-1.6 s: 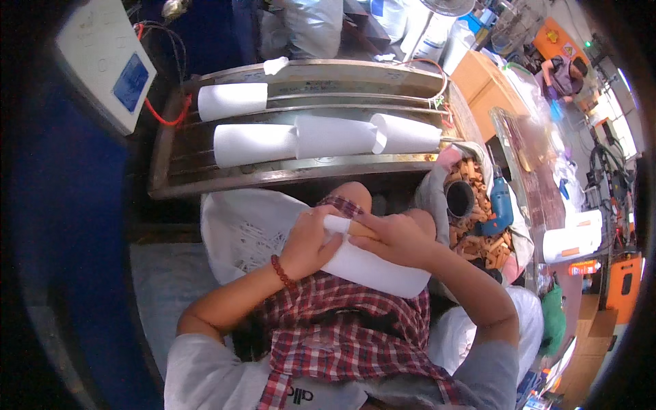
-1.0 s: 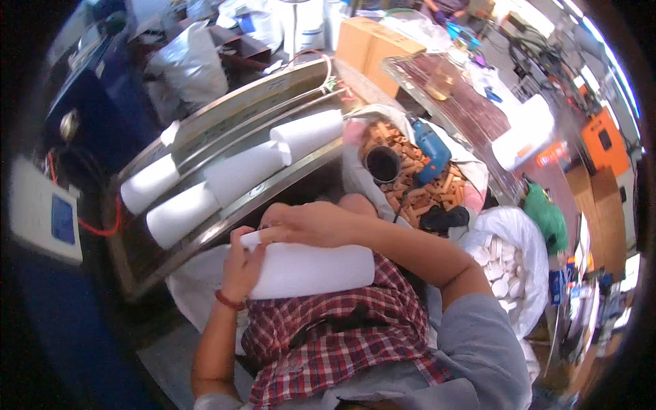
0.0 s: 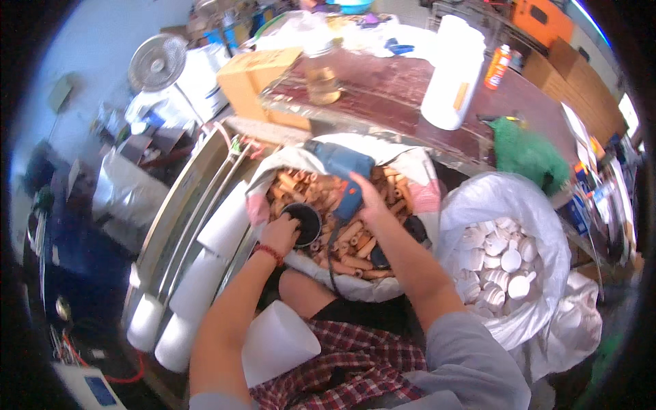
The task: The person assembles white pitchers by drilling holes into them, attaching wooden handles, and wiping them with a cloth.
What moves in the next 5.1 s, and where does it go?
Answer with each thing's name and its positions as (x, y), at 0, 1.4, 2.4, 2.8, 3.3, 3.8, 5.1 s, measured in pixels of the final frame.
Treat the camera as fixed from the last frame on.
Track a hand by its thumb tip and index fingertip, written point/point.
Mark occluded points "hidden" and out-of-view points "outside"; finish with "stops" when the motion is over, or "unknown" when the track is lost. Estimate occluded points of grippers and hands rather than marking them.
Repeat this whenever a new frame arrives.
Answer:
white pitcher with wooden handle: (277, 343) (277, 343) (277, 343) (277, 343) (279, 364) (263, 377) (264, 378)
blue electric drill: (346, 169) (303, 301) (305, 295) (307, 295) (311, 295) (319, 291) (312, 299)
left hand: (297, 233)/(297, 226) (212, 307)/(219, 307) (219, 317)/(223, 311) (222, 318)/(228, 312) (230, 359)/(233, 359) (220, 363)/(226, 361) (229, 352)/(227, 347)
right hand: (353, 172)/(347, 177) (336, 302)/(333, 298) (339, 296)/(336, 292) (341, 295)/(337, 294) (345, 290)/(338, 286) (354, 289)/(345, 285) (346, 299)/(336, 293)

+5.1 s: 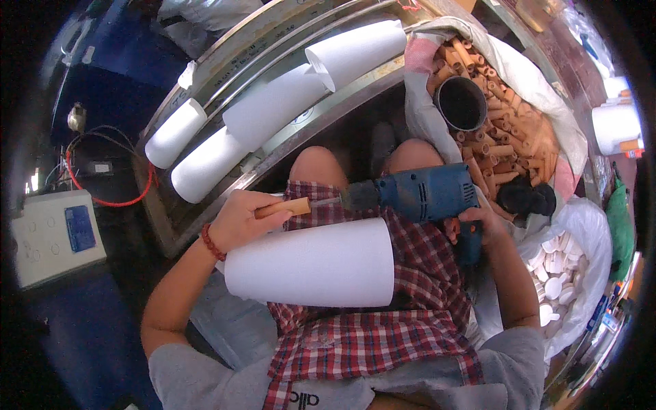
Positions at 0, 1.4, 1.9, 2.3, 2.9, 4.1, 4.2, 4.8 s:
white pitcher with wooden handle: (311, 263) (373, 335) (375, 324) (349, 295) (250, 171) (297, 282) (303, 285) (310, 268)
blue electric drill: (428, 195) (527, 91) (520, 88) stops
white round pitcher lid: hidden hidden hidden (533, 307) (491, 197) (444, 223) (454, 221) (467, 216)
left hand: (286, 217)/(284, 207) (315, 279)/(295, 271) (294, 248)/(290, 244) (288, 230)/(283, 227) (267, 182)/(277, 179) (314, 222)/(327, 214) (315, 225)/(327, 216) (326, 242)/(344, 236)
right hand: (463, 217)/(447, 202) (528, 99)/(515, 95) (545, 293)/(556, 281) (529, 315)/(541, 302) (481, 237)/(518, 170) (459, 270)/(477, 149) (475, 233)/(477, 152) (466, 255)/(490, 190)

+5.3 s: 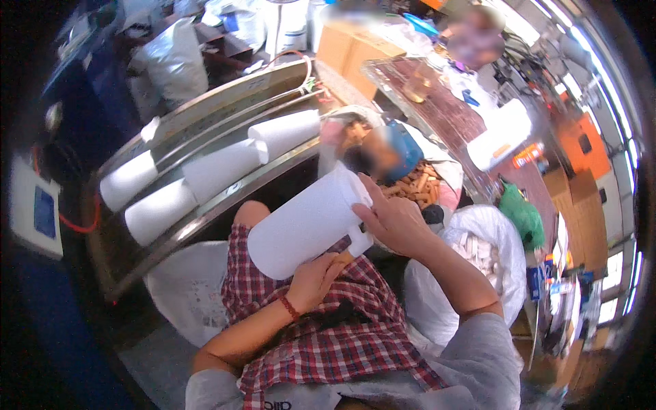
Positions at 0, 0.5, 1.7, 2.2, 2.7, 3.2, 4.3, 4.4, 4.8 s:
white pitcher with wooden handle: (305, 225) (359, 193) (489, 144) stops
white round pitcher lid: (355, 195) (383, 160) hidden hidden hidden hidden hidden hidden hidden
left hand: (339, 266)/(339, 262) (366, 244)/(364, 221) (269, 172)/(353, 171) (231, 214)/(320, 185) (280, 221)/(285, 217) (222, 278)/(218, 280) (210, 310)/(208, 304) (212, 305)/(211, 302) (153, 314)/(159, 318)
right hand: (361, 215)/(370, 179) (368, 221)/(364, 219) (492, 138)/(489, 140) (475, 163)/(475, 163) (400, 173)/(399, 164) (307, 204)/(306, 198) (304, 209)/(305, 205) stops

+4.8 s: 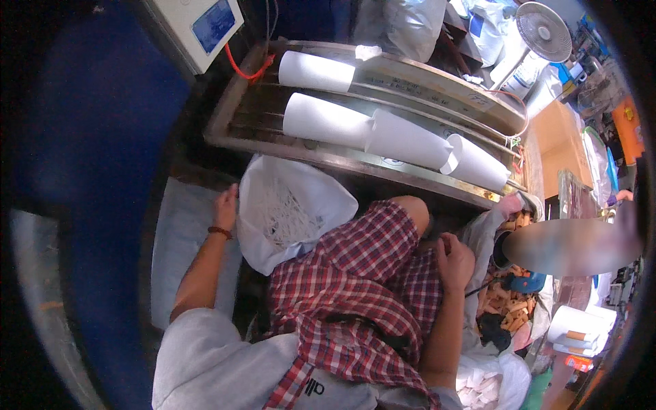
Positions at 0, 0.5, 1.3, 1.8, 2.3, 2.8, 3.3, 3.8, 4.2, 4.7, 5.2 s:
left hand: (235, 187)/(235, 193) (210, 201)/(199, 198) outside unknown
right hand: (442, 242)/(446, 238) (443, 243)/(447, 239) (463, 256)/(461, 251) (509, 327)/(507, 320) (514, 334)/(514, 326) (489, 301)/(489, 291) unknown

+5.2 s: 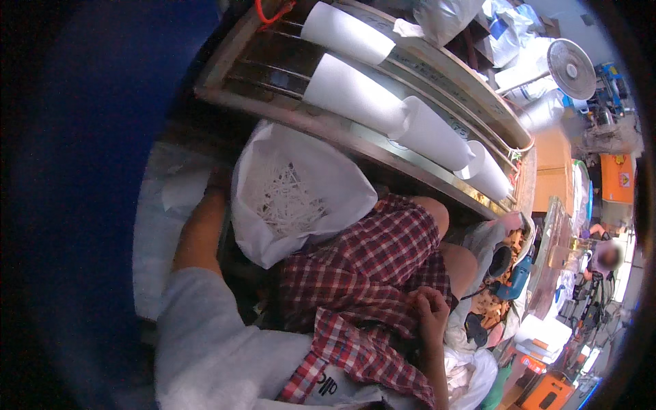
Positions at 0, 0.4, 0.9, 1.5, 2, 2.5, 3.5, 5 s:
white pitcher without wooden handle: (187, 189) (180, 169) (303, 265) (536, 318) (523, 337) (521, 338) (508, 357) (494, 352)
black wiping cloth: (476, 329) (476, 329) (476, 329) (476, 329) (476, 329) (476, 325) (539, 307) (505, 308)
left hand: (227, 183)/(230, 168) (190, 175)/(189, 164) (261, 211)/(257, 198) (549, 283)/(556, 268) (534, 296)/(539, 286) (510, 280)/(516, 270) (532, 306)/(528, 286) (523, 315)/(524, 288)
right hand: (421, 296)/(418, 292) (418, 282)/(416, 276) (421, 273)/(418, 266) (487, 334)/(486, 309) (463, 369)/(471, 329) (475, 326)/(486, 324) (533, 317)/(530, 310) (502, 318)/(509, 305)

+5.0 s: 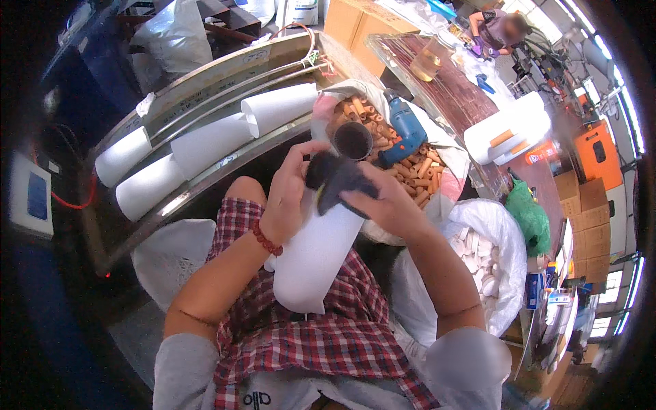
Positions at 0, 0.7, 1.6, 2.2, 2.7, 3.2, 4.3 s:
white pitcher without wooden handle: (314, 251) (359, 217) (452, 156) (419, 165) (421, 181) stops
black wiping cloth: (338, 182) (446, 158) (515, 173) (492, 163) (466, 177) (446, 169) (427, 180)
left hand: (308, 179)/(325, 147) (302, 161)/(291, 123) (405, 192)/(394, 156) (380, 212)/(360, 178) (377, 219)/(367, 176) (400, 217)/(403, 180) (398, 216)/(402, 179)
right hand: (354, 191)/(348, 173) (433, 175)/(433, 164) (506, 165)/(495, 148) (489, 160)/(493, 157) (463, 184)/(476, 176) (445, 182)/(449, 170) (436, 196)/(434, 181)

